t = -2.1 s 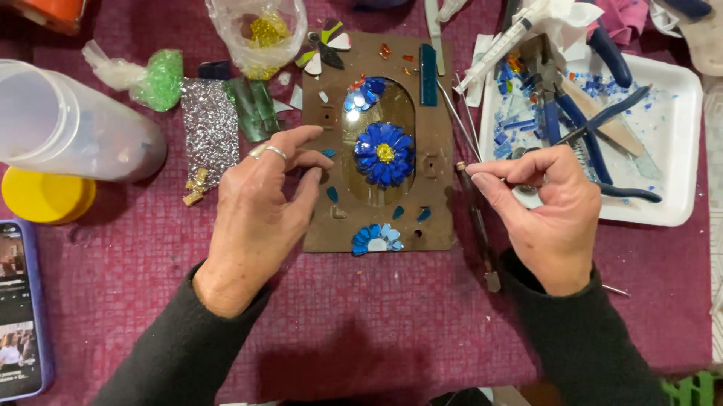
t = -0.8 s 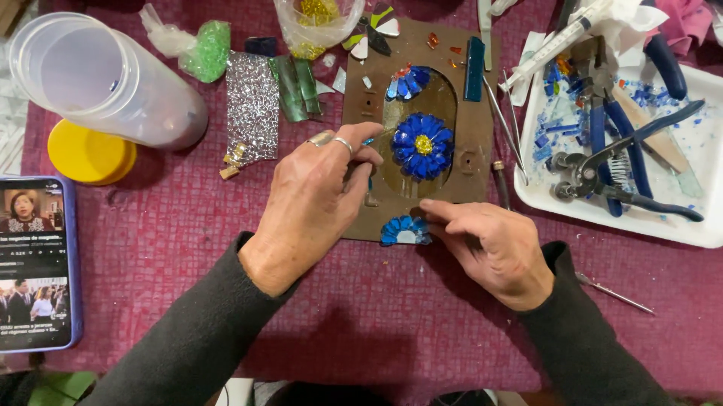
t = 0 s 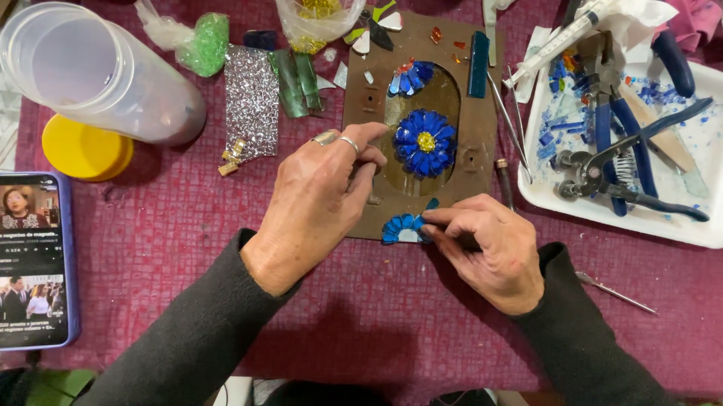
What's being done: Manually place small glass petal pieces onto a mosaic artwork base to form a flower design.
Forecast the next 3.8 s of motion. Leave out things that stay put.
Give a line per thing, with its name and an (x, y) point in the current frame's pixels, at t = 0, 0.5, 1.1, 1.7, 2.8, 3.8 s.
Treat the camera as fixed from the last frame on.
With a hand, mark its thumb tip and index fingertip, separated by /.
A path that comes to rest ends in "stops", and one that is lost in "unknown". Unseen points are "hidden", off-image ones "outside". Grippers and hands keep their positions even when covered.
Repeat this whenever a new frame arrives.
left hand: (369, 164)/(380, 126) (370, 166)/(382, 125) (370, 169)/(383, 133) (370, 169)/(383, 133) (355, 174)/(384, 114) (411, 201)/(420, 175)
right hand: (427, 229)/(450, 226) (415, 235)/(456, 229) (414, 233)/(451, 230) (413, 232)/(441, 222) (459, 203)/(476, 199) (440, 225)/(457, 208)

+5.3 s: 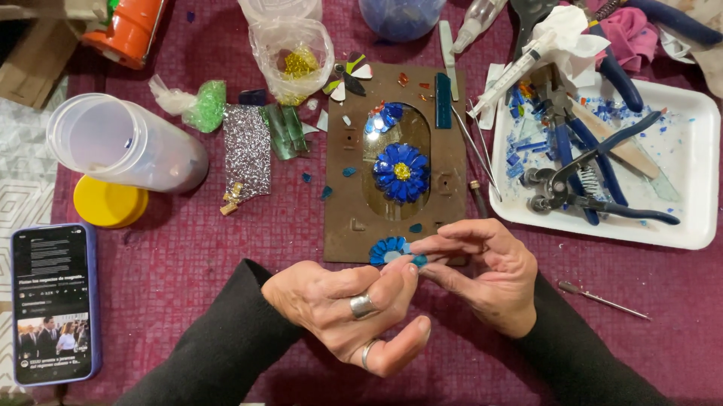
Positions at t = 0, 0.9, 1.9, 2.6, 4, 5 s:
teal glass petal: (418, 261) (419, 260) (407, 255) (403, 255) stops
left hand: (392, 299)/(405, 314) (395, 298)/(400, 305) (357, 214)/(351, 210) (362, 221)/(361, 210) (373, 230)/(367, 212) (375, 231)/(372, 214)
right hand: (433, 271)/(444, 230) (428, 271)/(425, 252) (425, 264)/(416, 247) (417, 267)/(409, 248) (413, 271)/(411, 251) (411, 269)/(410, 249)

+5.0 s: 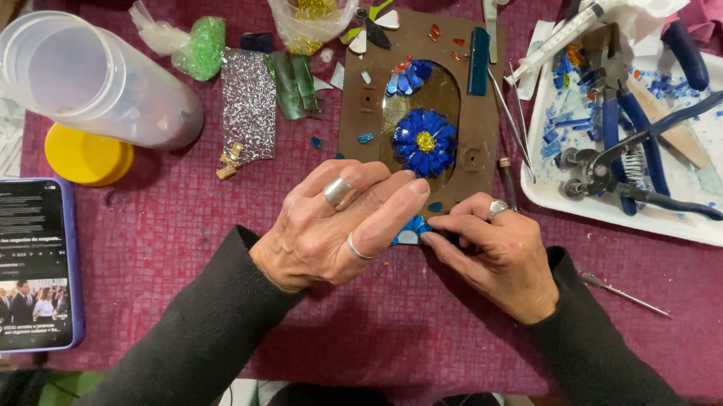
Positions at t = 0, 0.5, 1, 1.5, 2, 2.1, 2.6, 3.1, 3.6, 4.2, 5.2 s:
teal glass petal: (339, 157) (339, 157) (339, 157) (339, 157) (339, 157) (339, 157) (339, 157) (335, 144) (378, 172) (435, 210) (480, 186)
left hand: (405, 199)/(414, 179) (406, 199)/(420, 179) (409, 198)/(418, 178) (362, 153)/(372, 120) (352, 159)/(368, 108) (337, 163)/(368, 111) (295, 125)/(322, 65) (336, 151)/(330, 106) (378, 181)/(388, 166) (420, 207)/(408, 160) (330, 119)/(309, 80)
right hand: (429, 241)/(432, 219) (431, 239)/(432, 219) (430, 240)/(431, 218) (460, 222)/(459, 208) (450, 227)/(453, 212) (456, 219)/(459, 205) (469, 209)/(470, 192) (465, 204)/(468, 188) (447, 214)/(452, 199) (439, 227)/(457, 198) (483, 191)/(493, 177)

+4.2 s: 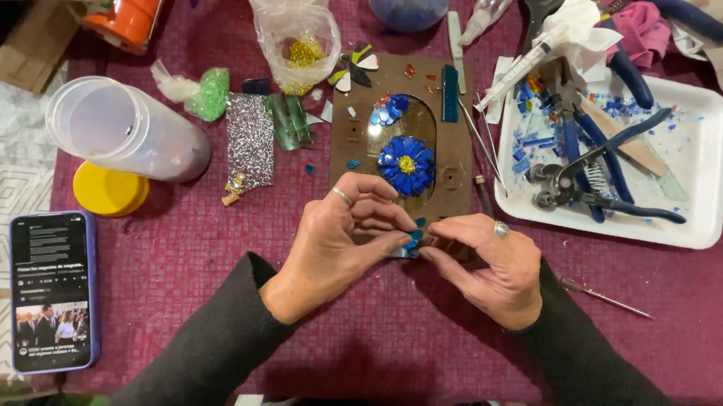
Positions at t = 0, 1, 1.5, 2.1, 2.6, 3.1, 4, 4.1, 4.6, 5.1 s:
teal glass petal: (413, 237) (452, 214) (416, 226) (437, 218) (429, 233) stops
teal glass petal: (352, 164) (352, 164) (352, 164) hidden hidden (394, 221) (407, 229) (400, 225) (369, 200) (397, 227)
left hand: (406, 235)/(393, 195) (323, 165)/(304, 136) (277, 154)/(280, 108) (351, 176)/(356, 141) (365, 199)/(381, 174) (385, 222)/(391, 219) (402, 242)/(396, 216) (399, 234)/(391, 207) (371, 206)/(360, 178) (396, 232)/(385, 197)
right hand: (426, 252)/(438, 225) (461, 219)/(468, 206) (432, 234)/(431, 215) (447, 226)/(448, 212) (451, 238)/(440, 219) (443, 234)/(439, 219) (444, 228)/(444, 207) (457, 219)/(454, 202) (425, 246)/(422, 223) (425, 251)/(426, 223)

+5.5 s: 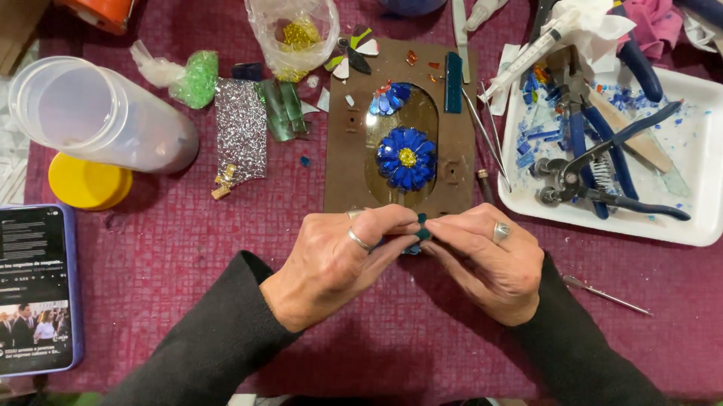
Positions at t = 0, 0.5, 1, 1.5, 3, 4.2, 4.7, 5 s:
teal glass petal: (424, 233) (424, 237) (422, 244) (418, 240) (414, 252) stops
left hand: (414, 241)/(405, 213) (414, 246)/(409, 219) (411, 244)/(403, 212) (411, 248)/(407, 222) (392, 212)/(386, 182) (396, 232)/(413, 195) (393, 229)/(411, 196) (389, 228)/(408, 187)
right hand: (428, 245)/(432, 221) (431, 242)/(434, 225) (438, 250)/(433, 234) (435, 252)/(428, 238) (420, 265)/(422, 245) (424, 260)/(427, 245) (426, 259)/(429, 244) (431, 261)/(433, 251)

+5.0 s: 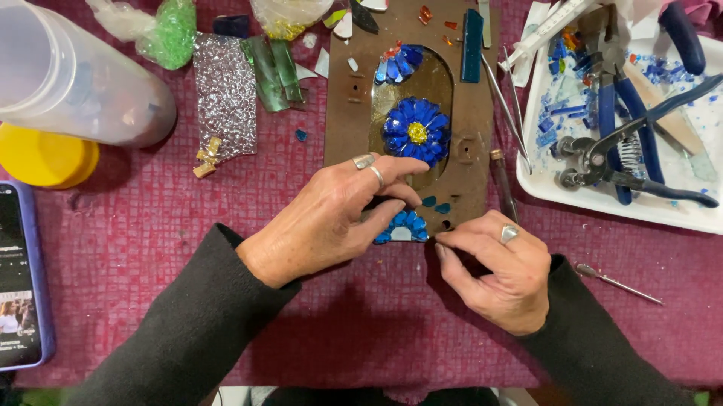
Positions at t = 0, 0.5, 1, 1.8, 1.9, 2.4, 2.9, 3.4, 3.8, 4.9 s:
left hand: (398, 207)/(422, 162) (398, 207)/(420, 171) (397, 207)/(420, 172) (400, 211)/(427, 178) (398, 210)/(426, 178) (402, 230)/(429, 176) (404, 230)/(426, 179) (406, 231)/(426, 182) (387, 210)/(419, 171) (368, 214)/(401, 161)
right hand: (440, 243)/(444, 233) (433, 257)/(429, 240) (428, 249)/(434, 227) (426, 248)/(431, 228) (425, 247)/(431, 228) (428, 251)/(423, 233) (426, 250)/(423, 231) (427, 252)/(423, 233) (418, 254)/(428, 221) (486, 224)/(482, 216)

